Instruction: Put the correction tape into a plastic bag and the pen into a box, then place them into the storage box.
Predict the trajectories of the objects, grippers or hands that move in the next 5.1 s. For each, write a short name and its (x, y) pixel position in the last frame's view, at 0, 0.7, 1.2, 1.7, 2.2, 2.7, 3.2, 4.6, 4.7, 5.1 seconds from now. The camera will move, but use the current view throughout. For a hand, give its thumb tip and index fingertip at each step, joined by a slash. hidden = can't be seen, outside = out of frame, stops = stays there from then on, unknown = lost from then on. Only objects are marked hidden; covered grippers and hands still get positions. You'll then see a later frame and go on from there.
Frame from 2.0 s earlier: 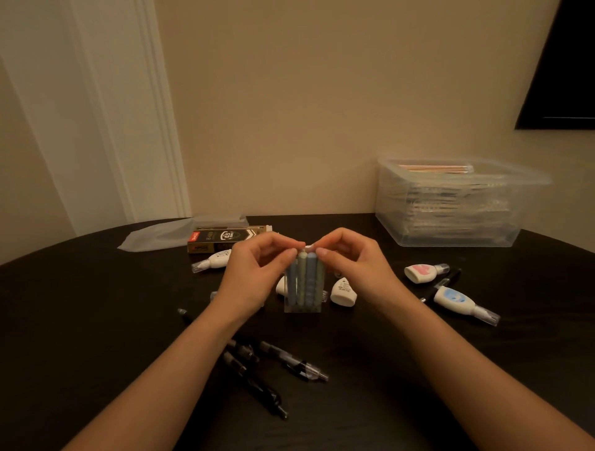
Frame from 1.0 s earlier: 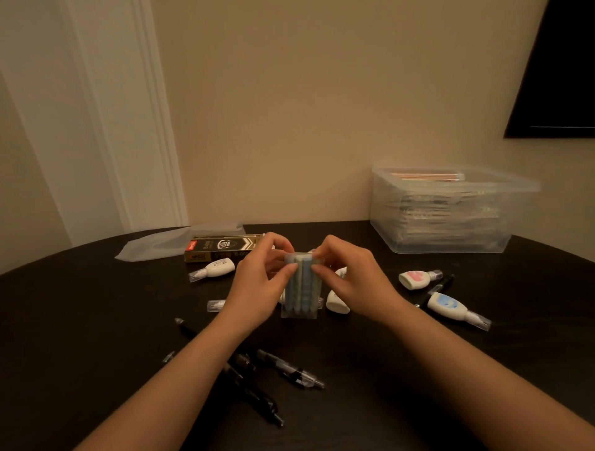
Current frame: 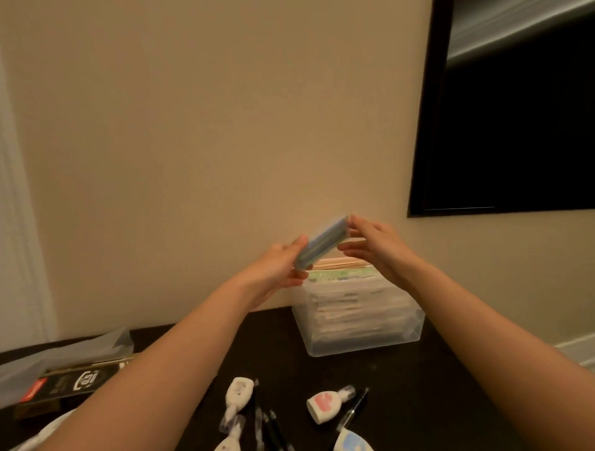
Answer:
clear pack of blue and green pens: (323, 243) (330, 274) stops
bunch of three black pens: outside outside outside outside outside outside outside (137, 417) (128, 391) (155, 356)
left hand: (307, 236)/(311, 252) (329, 273)/(318, 271) (314, 260)/(307, 256) (257, 353)/(243, 358) outside outside outside (120, 369)/(125, 397) (92, 354)/(104, 374) (117, 337)/(128, 351)
right hand: (348, 218)/(340, 226) (335, 269)/(342, 278) (334, 255)/(336, 255) (268, 331)/(267, 327) outside outside outside (125, 435)/(139, 428) (143, 394)/(150, 400) (187, 334)/(183, 340)

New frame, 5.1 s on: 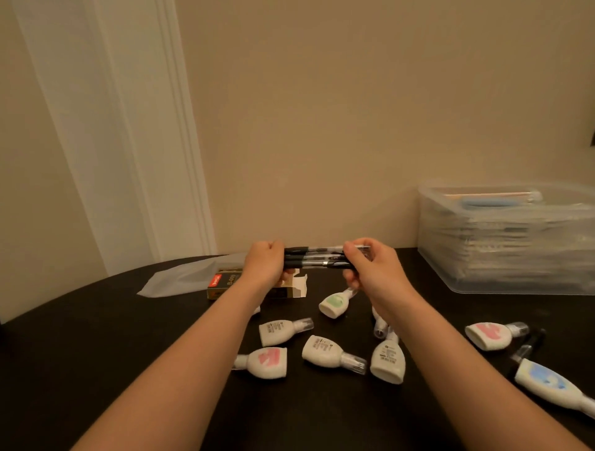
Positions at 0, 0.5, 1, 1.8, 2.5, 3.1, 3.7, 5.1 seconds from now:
black and gold cardboard pen box: (232, 283) (220, 278) (273, 229) (221, 317) (229, 327) (229, 324) (194, 312) (222, 345)
bunch of three black pens: (318, 258) (359, 252) (372, 224) (315, 287) (313, 331) (304, 333) hidden hidden
black and clear click pen: outside outside outside outside outside outside outside (350, 330)
left hand: (278, 242)/(288, 254) (299, 297)/(298, 251) (313, 242)/(297, 196) (298, 321)/(264, 240) (303, 353)/(281, 266) (305, 345)/(277, 260) (256, 337)/(234, 250) (298, 377)/(280, 279)
right hand: (344, 242)/(340, 248) (383, 242)/(379, 247) (401, 225)/(398, 226) (346, 260)/(344, 263) (314, 300)/(296, 302) (308, 315)/(309, 315) (301, 312)/(272, 319) (333, 332)/(326, 327)

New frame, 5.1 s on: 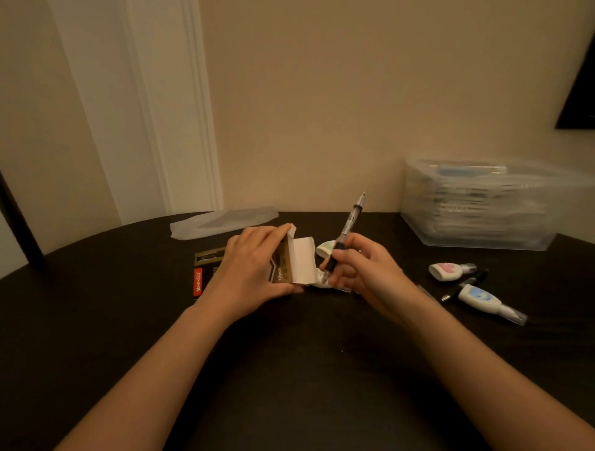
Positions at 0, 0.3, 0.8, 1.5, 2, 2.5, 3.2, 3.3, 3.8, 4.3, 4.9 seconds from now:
black and gold cardboard pen box: (242, 267) (251, 273) (256, 273) (254, 275) (259, 275) (272, 267) (245, 267) (243, 267) (254, 269) (255, 265) (270, 266)
black and clear click pen: (345, 234) (355, 246) (341, 251) (315, 262) hidden hidden hidden hidden hidden hidden hidden
black and clear click pen: hidden hidden hidden hidden hidden (389, 270) (362, 234) (366, 225) (334, 254) (321, 248) (318, 273)
left hand: (302, 284)/(291, 215) (319, 290)/(304, 217) (326, 291)/(309, 217) (321, 291)/(298, 227) (325, 295)/(304, 228) (323, 307)/(321, 229) (308, 276)/(290, 207) (306, 273)/(287, 205) (315, 289)/(303, 216) (313, 284)/(294, 215) (325, 293)/(315, 223)
right hand: (330, 252)/(325, 250) (330, 255)/(327, 251) (329, 245)/(327, 251) (323, 256)/(317, 253) (326, 257)/(312, 254) (385, 277)/(395, 271) (386, 216)/(381, 221) (397, 212)/(391, 215) (354, 234)/(353, 232) (333, 244)/(333, 236) (308, 270)/(304, 266)

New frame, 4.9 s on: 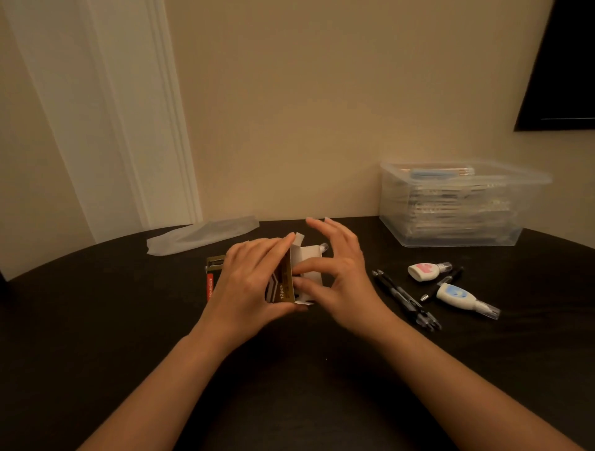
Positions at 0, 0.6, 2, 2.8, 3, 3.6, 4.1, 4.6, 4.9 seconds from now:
black and gold cardboard pen box: (249, 277) (251, 278) (251, 284) (244, 285) (252, 287) (254, 287) (256, 289) (235, 285) (252, 291)
black and clear click pen: (297, 282) (303, 257) hidden hidden hidden hidden hidden hidden hidden
black and clear click pen: (410, 299) (410, 299) (382, 253) (317, 257) (319, 254) hidden hidden hidden hidden
black and clear click pen: (403, 300) (403, 300) (403, 300) (403, 300) (403, 300) (399, 291) (398, 287) (336, 258) (320, 272)
left hand: (305, 302)/(293, 232) (307, 302)/(294, 228) (314, 309)/(302, 238) (311, 301)/(295, 230) (318, 307)/(301, 237) (323, 302)/(299, 232) (330, 310)/(306, 237) (302, 294)/(282, 226) (317, 314)/(306, 242)
right hand: (288, 279)/(284, 275) (310, 253)/(309, 255) (383, 261)/(386, 256) (312, 259)/(310, 235) (306, 258)/(311, 246) (330, 246)/(324, 243) (406, 293)/(406, 278) (334, 255)/(325, 255) (315, 264)/(305, 245)

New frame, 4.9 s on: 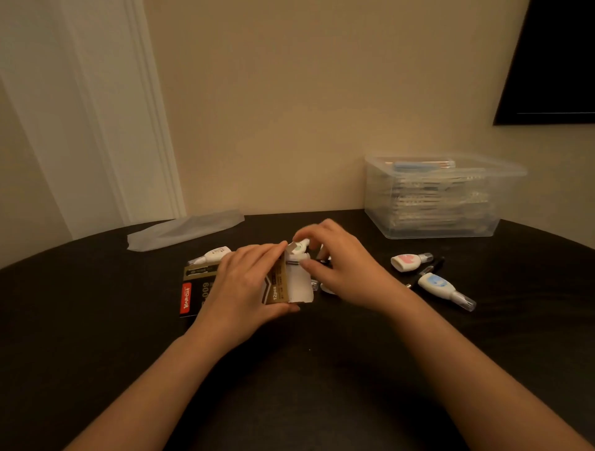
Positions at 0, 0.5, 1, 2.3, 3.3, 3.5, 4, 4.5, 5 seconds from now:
black and gold cardboard pen box: (233, 284) (233, 286) (230, 280) (246, 288) (221, 283) (219, 281) (235, 280) (238, 279) (278, 271)
black and clear click pen: (299, 263) (296, 245) (292, 239) hidden hidden hidden hidden hidden hidden
solid black pen: (426, 272) (426, 272) (426, 272) (407, 276) (305, 254) (296, 269) (297, 246) hidden hidden
left hand: (300, 305)/(288, 234) (304, 299)/(284, 231) (300, 288)/(274, 220) (317, 311)/(299, 236) (290, 294)/(273, 226) (288, 292)/(270, 225) (303, 297)/(284, 228) (317, 286)/(279, 215) (312, 230)/(260, 202)
right hand: (297, 256)/(287, 237) (294, 244)/(303, 241) (306, 229)/(315, 231) (409, 278)/(398, 269) (310, 254)/(294, 231) (308, 263)/(290, 251) (303, 241)/(302, 231) (302, 229)/(277, 229) (301, 230)/(301, 212)

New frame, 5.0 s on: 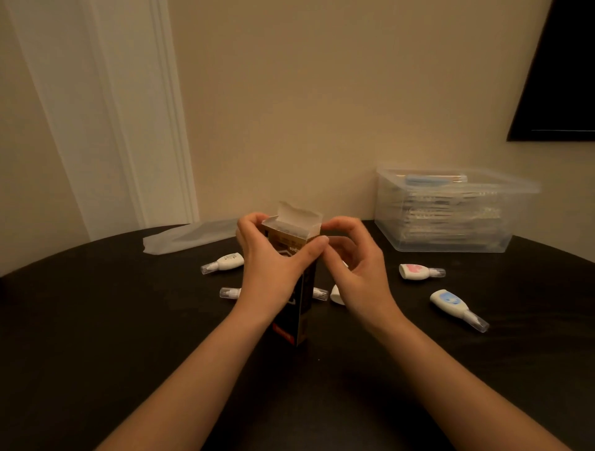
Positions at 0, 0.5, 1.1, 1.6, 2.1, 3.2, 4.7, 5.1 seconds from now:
black and gold cardboard pen box: (292, 282) (293, 287) (309, 290) (310, 295) (311, 294) (311, 296) (446, 146) (453, 174)
left hand: (326, 243)/(275, 213) (299, 220)/(280, 224) (295, 235)/(279, 207) (290, 229)/(294, 234) (291, 229)/(294, 235) (301, 254)/(301, 241) (443, 145)/(423, 148) (441, 168)/(435, 166)
right hand: (315, 242)/(316, 225) (321, 235)/(308, 234) (320, 215)/(314, 213) (319, 234)/(314, 236) (313, 234)/(314, 236) (318, 251)/(302, 239) (472, 127)/(465, 136) (474, 166)/(469, 169)

